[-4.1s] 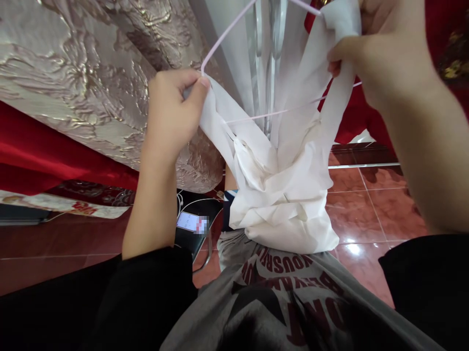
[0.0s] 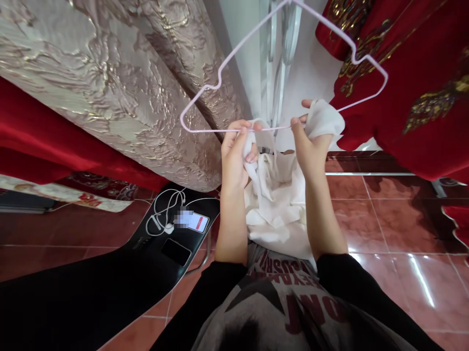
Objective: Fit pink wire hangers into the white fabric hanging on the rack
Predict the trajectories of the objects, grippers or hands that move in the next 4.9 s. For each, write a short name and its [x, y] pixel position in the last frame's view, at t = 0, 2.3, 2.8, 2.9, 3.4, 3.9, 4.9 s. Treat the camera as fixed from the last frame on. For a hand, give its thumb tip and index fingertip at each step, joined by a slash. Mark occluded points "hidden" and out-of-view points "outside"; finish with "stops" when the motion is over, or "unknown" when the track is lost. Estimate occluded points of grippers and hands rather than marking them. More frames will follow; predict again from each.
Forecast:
pink wire hanger: [278, 128] [299, 118] [281, 117] [271, 119] [273, 124] [270, 126] [269, 126]
white fabric garment: [278, 190] [288, 176] [286, 180] [286, 181] [289, 184] [284, 187] [282, 186]
left hand: [248, 126]/[248, 129] [224, 83]/[238, 77] [239, 99]/[238, 78] [245, 101]/[238, 73] [227, 84]/[214, 59] [248, 134]/[246, 134] [167, 94]/[182, 75]

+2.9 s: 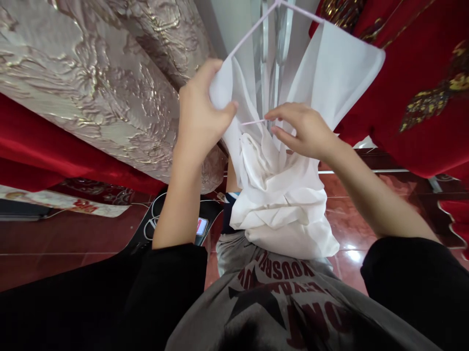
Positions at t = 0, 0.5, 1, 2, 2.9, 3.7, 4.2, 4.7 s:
pink wire hanger: [265, 120] [268, 124] [264, 127] [263, 127] [268, 128] [264, 131] [264, 131] [272, 127]
white fabric garment: [282, 182] [285, 185] [280, 187] [279, 187] [281, 185] [279, 187] [283, 183] [280, 192]
left hand: [238, 102]/[230, 75] [218, 85]/[204, 61] [243, 136]/[241, 136] [158, 96]/[171, 77] [222, 127]/[231, 129] [219, 128]/[230, 132] [214, 125]/[227, 134] [228, 129]/[238, 132]
right hand: [270, 134]/[265, 122] [275, 130]/[270, 130] [273, 134]/[265, 130] [272, 133]/[263, 131] [325, 134]/[362, 112] [346, 108]/[330, 123] [423, 56]/[420, 44] [323, 114]/[304, 111]

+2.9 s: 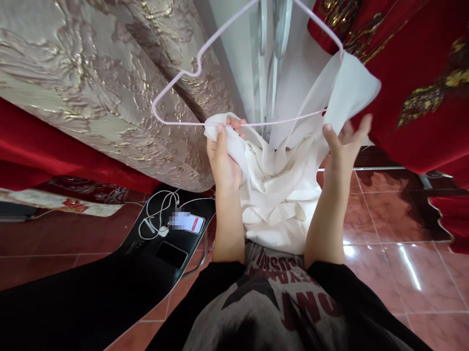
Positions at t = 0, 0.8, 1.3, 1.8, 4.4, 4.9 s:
pink wire hanger: [267, 123] [262, 125] [263, 125] [271, 122] [277, 110] [265, 120]
left hand: [219, 120]/[229, 124] [216, 121]/[227, 127] [211, 118]/[224, 129] [226, 123]/[235, 127] [225, 76]/[195, 98] [203, 106]/[185, 58]
right hand: [325, 130]/[361, 108] [346, 103]/[330, 118] [423, 51]/[421, 38] [323, 108]/[303, 106] [331, 47]/[321, 72] [272, 126]/[267, 126]

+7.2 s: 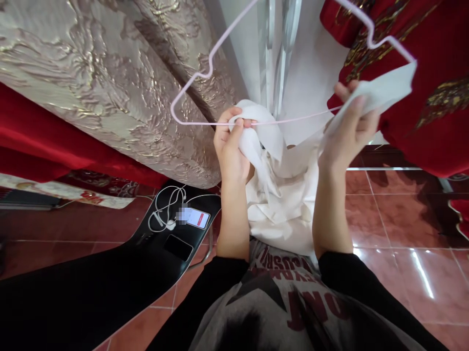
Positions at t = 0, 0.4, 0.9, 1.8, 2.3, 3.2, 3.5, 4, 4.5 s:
pink wire hanger: [281, 121] [290, 119] [284, 127] [281, 127] [288, 125] [286, 125] [288, 122] [289, 111] [294, 111]
white fabric garment: [284, 185] [290, 186] [278, 188] [269, 182] [273, 181] [270, 179] [274, 181] [275, 180] [286, 178]
left hand: [240, 116]/[238, 114] [250, 117]/[247, 118] [253, 126]/[242, 119] [206, 80]/[200, 29] unknown

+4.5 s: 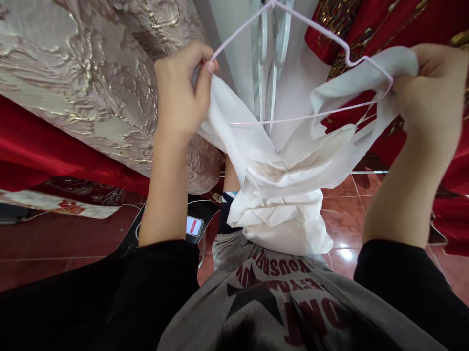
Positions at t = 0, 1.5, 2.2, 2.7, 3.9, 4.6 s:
pink wire hanger: [286, 120] [280, 119] [274, 116] [274, 124] [267, 130] [265, 128]
left hand: [212, 68]/[222, 74] [219, 68]/[224, 77] [224, 72]/[227, 81] unknown
right hand: [390, 90]/[375, 77] [359, 61]/[355, 71] [280, 118]/[274, 112] [263, 135]/[254, 126] [264, 131]/[261, 134] [280, 137]/[277, 120]

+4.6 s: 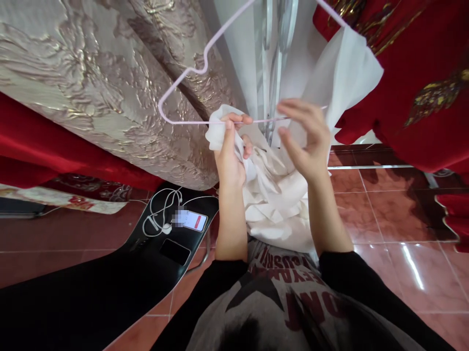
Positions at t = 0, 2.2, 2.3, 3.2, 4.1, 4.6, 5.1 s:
pink wire hanger: [270, 120] [289, 119] [288, 119] [293, 109] [296, 110] [298, 110] [283, 108]
white fabric garment: [281, 183] [283, 182] [282, 183] [282, 182] [292, 176] [290, 175] [284, 174]
left hand: [232, 117]/[242, 123] [184, 121]/[189, 124] [166, 112]/[174, 118] [209, 44]/[196, 89] [206, 59]/[185, 93] [211, 61]/[193, 95] [226, 98]/[209, 98]
right hand: [286, 129]/[283, 110] [311, 100]/[318, 115] [309, 101]/[316, 116] [336, 99]/[317, 106] unknown

